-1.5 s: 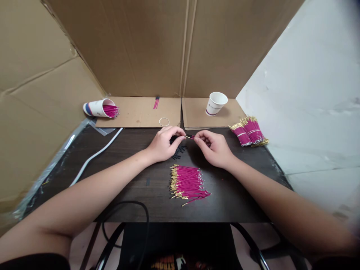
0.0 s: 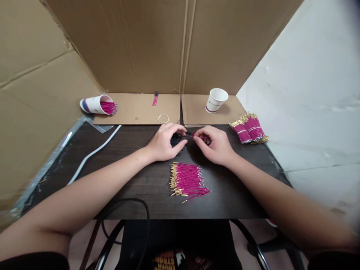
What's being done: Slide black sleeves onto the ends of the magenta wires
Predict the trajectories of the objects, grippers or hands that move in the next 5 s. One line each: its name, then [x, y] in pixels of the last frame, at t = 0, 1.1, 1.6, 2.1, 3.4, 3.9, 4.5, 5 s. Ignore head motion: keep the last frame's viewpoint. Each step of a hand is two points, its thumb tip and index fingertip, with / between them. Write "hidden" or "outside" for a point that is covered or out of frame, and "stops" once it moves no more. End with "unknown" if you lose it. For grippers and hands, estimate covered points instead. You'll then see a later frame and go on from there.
left hand: [185, 141]/[186, 135] [185, 141]/[185, 143] [185, 143]/[184, 144] [184, 143]/[183, 144] [181, 132]/[184, 132] [182, 134]/[184, 134] [185, 138]/[187, 138] [185, 138]/[188, 139]
right hand: [195, 138]/[196, 141] [194, 136]/[195, 138] [190, 157]/[193, 158] [192, 170]/[191, 174] [197, 134]/[194, 134] [196, 135]/[193, 136] [193, 137]/[192, 140] [194, 138]/[193, 141]

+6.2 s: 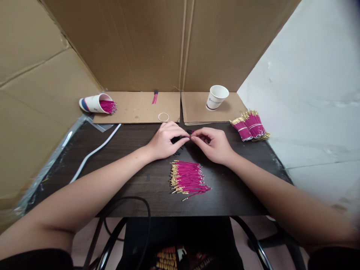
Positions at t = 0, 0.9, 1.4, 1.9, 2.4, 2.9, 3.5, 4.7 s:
magenta wire with gold tip: [191, 138] [190, 139] [190, 142] [191, 138] [191, 138] [194, 135] hidden [198, 136]
left hand: [188, 139]/[189, 139] [184, 136]/[185, 139] [185, 137]/[186, 141] [186, 137]/[186, 139] [187, 138]/[187, 138] [182, 137]/[183, 135] [182, 137]/[183, 137] [179, 133]/[179, 134]
right hand: [192, 137]/[191, 140] [191, 139]/[192, 141] [192, 143]/[192, 145] [193, 138]/[195, 142] [194, 138]/[195, 141] [199, 136]/[199, 138] [190, 153]/[190, 153] [190, 159]/[191, 160]

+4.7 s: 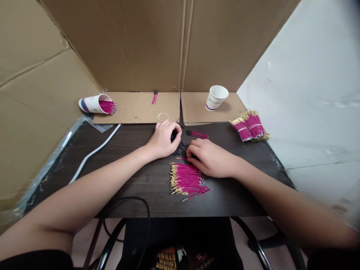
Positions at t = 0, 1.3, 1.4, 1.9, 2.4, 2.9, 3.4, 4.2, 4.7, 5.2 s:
magenta wire with gold tip: [185, 159] [185, 150] [185, 152] [188, 139] [194, 134] stops
left hand: [179, 134]/[179, 135] [183, 133]/[184, 133] [183, 133]/[184, 132] [184, 132]/[186, 131] [184, 131]/[185, 129] [184, 132]/[185, 129] [184, 134]/[187, 132] [187, 137]/[189, 136] [187, 137]/[189, 136] [184, 137]/[185, 129]
right hand: [189, 159]/[191, 160] [191, 152]/[189, 154] [190, 150]/[188, 152] [192, 141]/[192, 138] [197, 134]/[200, 131] [197, 135]/[200, 133] [197, 132]/[202, 129] [195, 134]/[199, 132] [195, 135]/[197, 132] [197, 137]/[196, 138]

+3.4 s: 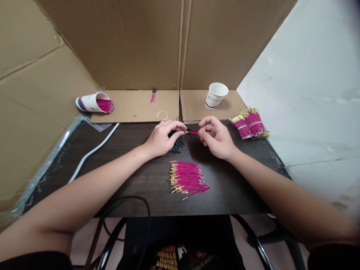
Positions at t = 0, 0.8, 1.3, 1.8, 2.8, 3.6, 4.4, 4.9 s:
left hand: [184, 132]/[186, 130] [186, 135]/[188, 134] [186, 136]/[188, 135] [183, 135]/[184, 127] [180, 139]/[182, 136] [181, 143]/[181, 143] [181, 144]/[180, 144] [184, 142]/[181, 143]
right hand: [196, 131]/[201, 127] [194, 132]/[198, 130] [194, 133]/[197, 130] [196, 135]/[195, 137] [196, 140]/[196, 140] [191, 165]/[192, 169] [192, 157]/[187, 157] [190, 154]/[192, 158]

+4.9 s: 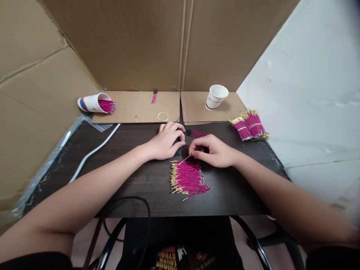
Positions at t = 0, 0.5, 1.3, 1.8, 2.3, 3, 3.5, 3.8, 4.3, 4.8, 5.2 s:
magenta wire with gold tip: [185, 159] [193, 131] [193, 132] [193, 132] [193, 133] [193, 133] [193, 133] [193, 133] [194, 134] [195, 138] [195, 138]
small black sleeve: hidden [184, 130] [186, 132] [187, 132] [187, 133] [187, 133] [188, 133] [188, 133] [188, 134] stops
left hand: [184, 143]/[182, 144] [182, 129]/[179, 132] [184, 132]/[184, 132] [185, 133]/[186, 133] [186, 135]/[186, 134] [185, 135]/[186, 134] [185, 134]/[186, 133] [185, 134]/[186, 133] [180, 136]/[184, 127] [179, 136]/[182, 133] [180, 139]/[181, 136]
right hand: [191, 155]/[192, 158] [200, 131]/[200, 135] [198, 132]/[199, 136] [197, 132]/[197, 136] [196, 133]/[196, 137] [196, 133]/[196, 137] [197, 132]/[197, 137] [197, 132]/[196, 137] [198, 133]/[198, 136] [201, 141]/[201, 142] [201, 141]/[202, 142]

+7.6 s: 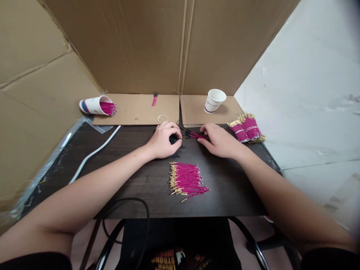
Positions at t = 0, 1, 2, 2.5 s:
bunch of black-sleeved magenta wires: [195, 136] [195, 132] [187, 129] [180, 124]
left hand: [180, 140]/[180, 141] [180, 139]/[180, 141] [194, 130]/[192, 137] [186, 122]/[184, 128]
right hand: [199, 139]/[200, 134] [202, 135]/[202, 137] [192, 135]/[191, 140] [205, 137]/[206, 141]

